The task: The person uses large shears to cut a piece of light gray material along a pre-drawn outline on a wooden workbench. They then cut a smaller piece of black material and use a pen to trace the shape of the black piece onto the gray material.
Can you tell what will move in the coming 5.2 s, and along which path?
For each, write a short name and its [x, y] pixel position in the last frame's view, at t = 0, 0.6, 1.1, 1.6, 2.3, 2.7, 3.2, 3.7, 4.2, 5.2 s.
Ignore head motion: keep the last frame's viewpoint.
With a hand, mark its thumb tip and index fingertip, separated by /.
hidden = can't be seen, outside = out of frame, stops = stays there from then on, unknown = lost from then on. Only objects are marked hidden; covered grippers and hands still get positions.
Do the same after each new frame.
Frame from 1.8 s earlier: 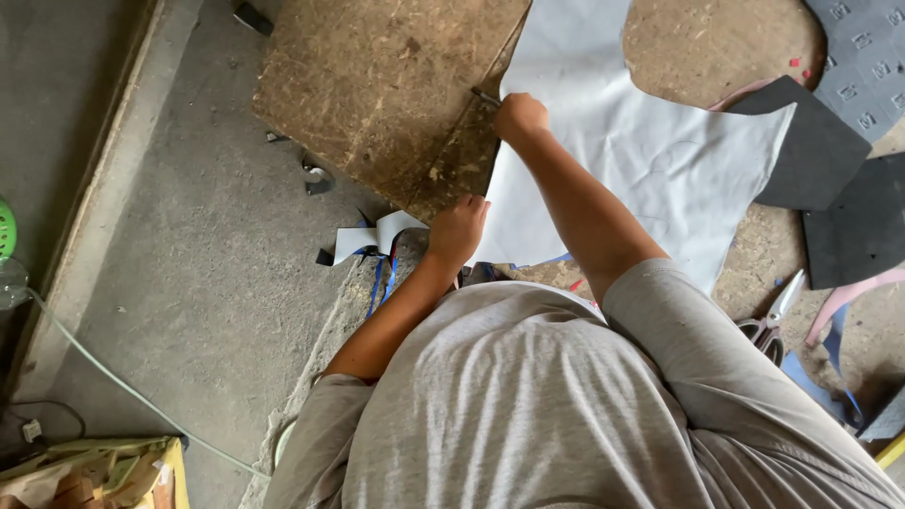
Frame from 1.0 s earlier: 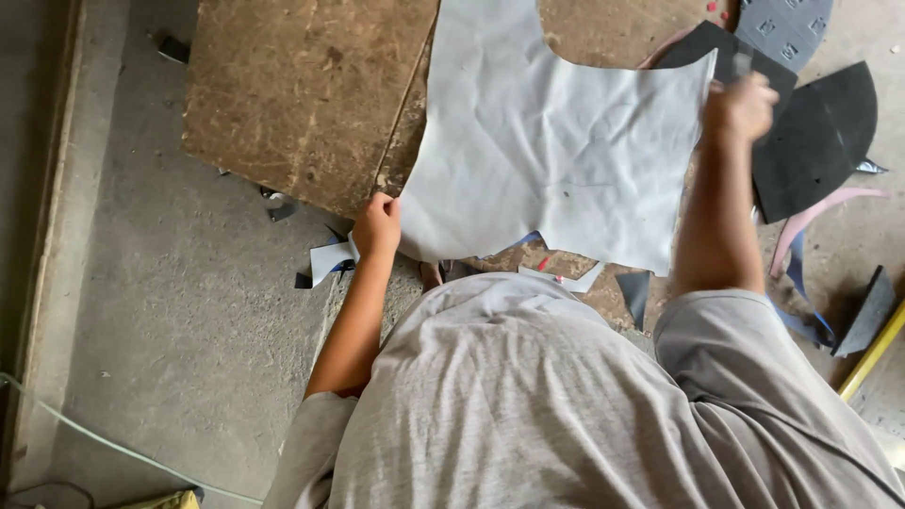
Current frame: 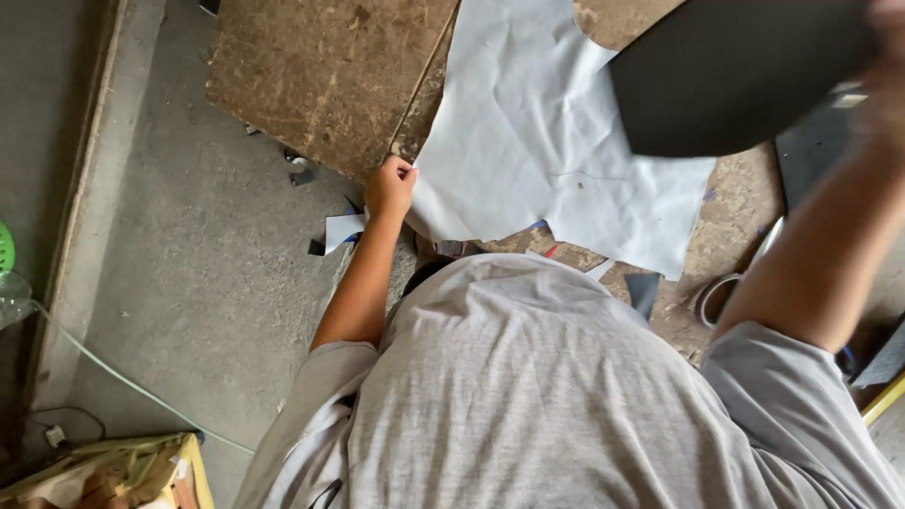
light gray sheet of material: [552, 134] [528, 114] stops
black pen: [679, 128] [538, 140] [543, 151] [541, 139] [546, 138] [539, 136] [537, 135] [540, 134] [439, 116] [419, 121]
black shield-shaped template: [600, 94] [439, 128] [445, 124] [452, 120] [458, 128] [459, 129] [455, 125] stops
left hand: [417, 172]/[409, 170] [436, 187]/[431, 144] [427, 189]/[438, 145] [428, 186]/[434, 149] [431, 192]/[435, 155] [429, 190]/[434, 155] [483, 205]/[497, 167] [484, 200]/[498, 170] [492, 188]/[510, 169] [508, 149]/[515, 148]

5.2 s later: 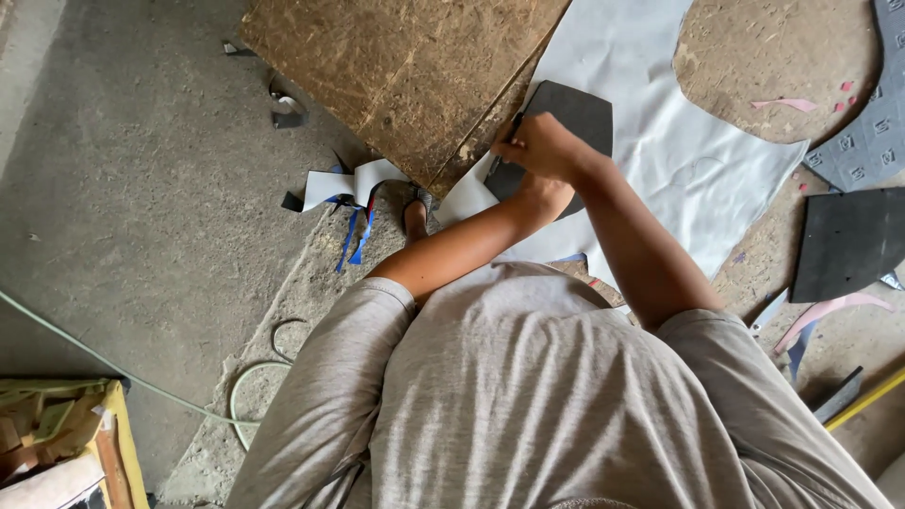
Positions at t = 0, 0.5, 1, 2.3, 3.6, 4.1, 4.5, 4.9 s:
black pen: [511, 136] [580, 42] [637, 94] [540, 261] [609, 205] [713, 250] [709, 244] [706, 247]
black shield-shaped template: [563, 134] [563, 134] [563, 134] [563, 134] [548, 164] [652, 211] [641, 208] [637, 208]
left hand: [566, 168]/[571, 168] [566, 174]/[572, 163] [548, 182]/[580, 152] [543, 209]/[575, 155] [519, 157]/[534, 123] [605, 216]/[633, 196] [566, 243]/[585, 227] [566, 234]/[583, 221]
right hand: [503, 145]/[507, 154] [565, 44]/[564, 58] [621, 87]/[619, 99] [538, 249]/[536, 250] [595, 189]/[606, 196] [675, 241]/[701, 244] [662, 246]/[692, 242] [658, 251]/[688, 245]

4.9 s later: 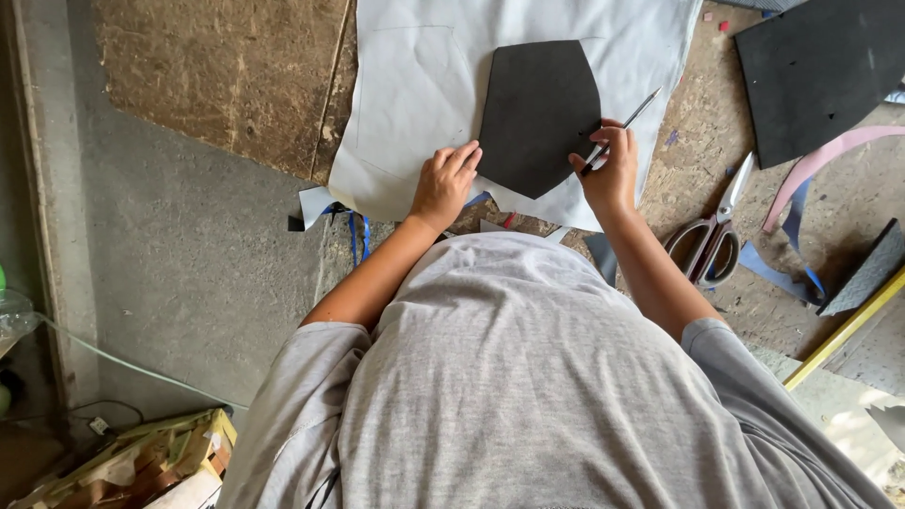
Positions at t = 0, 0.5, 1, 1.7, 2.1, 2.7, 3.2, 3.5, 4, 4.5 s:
black pen: [619, 133] [615, 127] [612, 122] [493, 112] [466, 117] [465, 117] [456, 112] [495, 18] [535, 15] [550, 19]
black shield-shaped template: [539, 116] [534, 115] [534, 110] [520, 108] stops
left hand: [474, 171]/[483, 150] [471, 169]/[479, 147] [491, 154]/[502, 137] [543, 175]/[548, 137] [543, 183]/[553, 134] [542, 185]/[551, 140] [535, 165]/[550, 122] [534, 146]/[548, 116] [531, 176]/[556, 110] [528, 174]/[551, 110]
right hand: [572, 156]/[596, 138] [566, 155]/[591, 134] [565, 151]/[587, 127] [475, 132]/[475, 131] [456, 138]/[463, 137] [462, 138]/[477, 138] [449, 129]/[459, 130] [486, 40]/[487, 47] [518, 24]/[523, 27] [532, 24]/[538, 30]

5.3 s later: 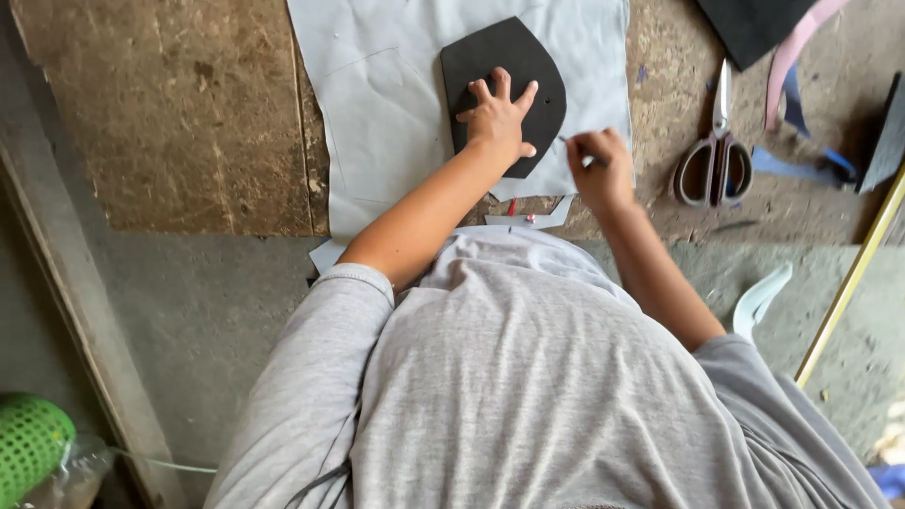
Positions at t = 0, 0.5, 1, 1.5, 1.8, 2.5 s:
black pen: [584, 151] [584, 221] [535, 297] [492, 205] [496, 193] [580, 128]
black shield-shaped template: [503, 96] [503, 96] [503, 96] [503, 96] [503, 96] [518, 139]
left hand: [532, 151]/[533, 82] [493, 147]/[534, 82] [471, 130]/[523, 83] [478, 151]/[521, 80] [475, 152]/[520, 80] [500, 102]/[488, 79]
right hand: [567, 140]/[569, 149] [580, 202]/[576, 189] [502, 263]/[495, 230] [485, 205]/[477, 202] [493, 198]/[486, 195] [563, 115]/[576, 112]

